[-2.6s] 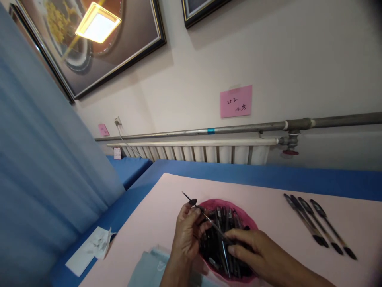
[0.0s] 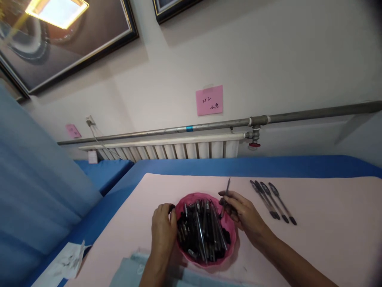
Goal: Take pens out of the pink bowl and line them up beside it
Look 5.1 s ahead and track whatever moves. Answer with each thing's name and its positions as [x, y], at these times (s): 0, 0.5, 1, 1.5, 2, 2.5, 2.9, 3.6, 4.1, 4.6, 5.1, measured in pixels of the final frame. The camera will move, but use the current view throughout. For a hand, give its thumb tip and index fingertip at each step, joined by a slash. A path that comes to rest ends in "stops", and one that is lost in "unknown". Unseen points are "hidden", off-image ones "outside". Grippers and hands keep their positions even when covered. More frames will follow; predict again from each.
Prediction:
clear-barrel pen: [226, 199] [216, 202] [189, 210] [189, 210] [189, 211] [189, 210] [190, 211] [189, 210] [190, 211] [187, 210] [184, 208]
left hand: [173, 209]/[177, 209] [195, 216]/[196, 209] [193, 213]/[191, 211] [195, 215]/[193, 212] [195, 216]/[193, 212] [195, 215]/[193, 213] [195, 215]/[192, 213] [195, 215]/[192, 213] [195, 215]/[193, 213] [192, 212]/[189, 212] [191, 210]/[187, 207]
right hand: [223, 197]/[219, 194] [213, 205]/[210, 205] [226, 205]/[221, 207] [225, 213]/[218, 215] [229, 227]/[224, 228] [225, 232]/[221, 235] [227, 232]/[220, 232] [225, 228]/[220, 229] [225, 228]/[219, 227] [226, 219]/[217, 215] [206, 222]/[203, 222]

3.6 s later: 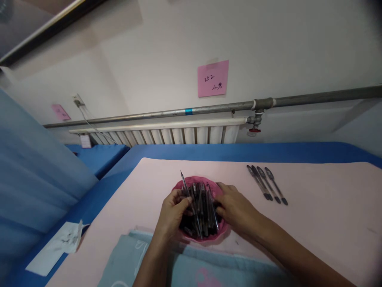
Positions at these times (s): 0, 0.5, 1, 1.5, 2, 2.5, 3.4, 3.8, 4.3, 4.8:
clear-barrel pen: [187, 192] [188, 192] [185, 192] [182, 190] [183, 191] [184, 191] [184, 193] [182, 188] [190, 192] [202, 201]
black pen grip sleeve: hidden hidden hidden hidden hidden hidden hidden hidden [219, 191] [221, 179]
left hand: [194, 196]/[191, 195] [193, 196]/[191, 194] [190, 193]/[187, 193] [190, 191]/[185, 189] [192, 191]/[189, 187] [192, 192]/[188, 188] [194, 193]/[189, 190] [187, 190]/[186, 188] [194, 195]/[195, 194] [203, 199]/[206, 208]
right hand: [222, 208]/[216, 209] [221, 208]/[215, 207] [222, 200]/[214, 197] [204, 202]/[201, 203] [205, 203]/[200, 206] [206, 201]/[199, 196] [207, 205]/[196, 198] [221, 192]/[217, 195] [223, 191]/[217, 194] [227, 178]/[221, 176]

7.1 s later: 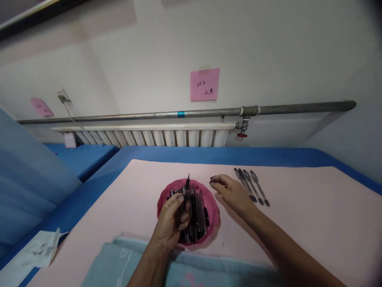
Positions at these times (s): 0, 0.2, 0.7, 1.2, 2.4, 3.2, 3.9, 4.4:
clear-barrel pen: [184, 198] [184, 197] [184, 197] [185, 198] [184, 198] [177, 195] [186, 198] [203, 190]
left hand: [185, 196]/[183, 201] [184, 194]/[183, 198] [184, 194]/[182, 199] [185, 194]/[183, 198] [185, 195]/[186, 195] [177, 191]/[177, 192] [186, 200]/[184, 193] [155, 189]/[157, 187]
right hand: [213, 183]/[209, 185] [206, 199]/[206, 205] [203, 204]/[205, 210] [202, 203]/[205, 209] [203, 201]/[204, 208] [206, 198]/[202, 204] [193, 206]/[186, 197] [202, 191]/[198, 188]

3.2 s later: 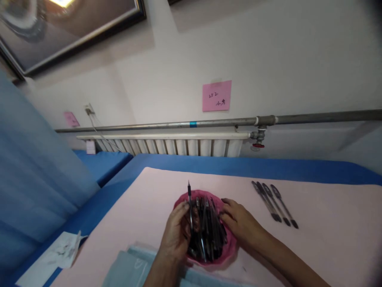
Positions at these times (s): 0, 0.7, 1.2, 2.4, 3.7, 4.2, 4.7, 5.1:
clear-barrel pen: [190, 206] [199, 210] [217, 202] [212, 203] [212, 203] stops
left hand: [190, 202]/[190, 203] [200, 212]/[197, 205] [168, 198]/[169, 196] [186, 198]/[192, 193] [184, 220]/[185, 209] [180, 218]/[183, 208] [179, 229]/[180, 208] [178, 208]/[179, 200]
right hand: [220, 211]/[216, 218] [208, 219]/[199, 208] [216, 203]/[212, 199] [214, 208]/[209, 203] [214, 209]/[207, 204] stops

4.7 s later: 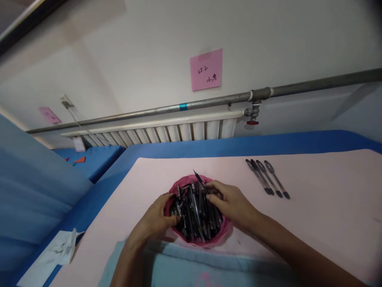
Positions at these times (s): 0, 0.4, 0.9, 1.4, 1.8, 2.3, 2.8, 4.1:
clear-barrel pen: [205, 188] [205, 189] [203, 190] [202, 191] [203, 192] [204, 193] [205, 194] [196, 196]
left hand: [177, 216]/[177, 195] [174, 196]/[175, 188] [176, 203]/[178, 190] [174, 206]/[180, 202] [170, 202]/[177, 198] [175, 206]/[180, 199] [178, 202]/[182, 198] [179, 197]/[179, 198]
right hand: [209, 194]/[203, 191] [209, 195]/[202, 192] [209, 196]/[201, 192] [208, 196]/[201, 194] [209, 197]/[202, 194] [209, 198]/[201, 194] [209, 200]/[201, 197] [204, 201]/[197, 196]

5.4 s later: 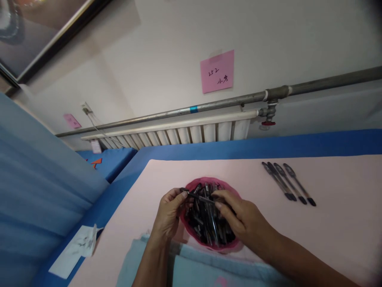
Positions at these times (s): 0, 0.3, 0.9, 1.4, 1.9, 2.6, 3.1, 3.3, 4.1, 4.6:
clear-barrel pen: [206, 200] [206, 200] [208, 202] [217, 185] [216, 191] [208, 198] [214, 202] [243, 176] [274, 182] [274, 182]
black pen cap: [185, 192] [185, 192] [186, 194] [190, 211] [184, 196] [185, 198] hidden hidden hidden hidden
left hand: [189, 192]/[188, 192] [188, 191]/[187, 191] [189, 193]/[189, 195] [193, 216]/[198, 212] [187, 199]/[191, 196] [189, 200]/[194, 197] [193, 203]/[196, 190] [188, 198]/[188, 185] [192, 200]/[196, 199] [197, 205]/[199, 207]
right hand: [218, 204]/[210, 200] [219, 204]/[210, 199] [217, 206]/[211, 207] [226, 188]/[222, 193] [225, 192]/[219, 193] [225, 198]/[217, 199] [225, 206]/[219, 209] [253, 185]/[246, 183] [233, 198]/[228, 201] [231, 208]/[225, 208]

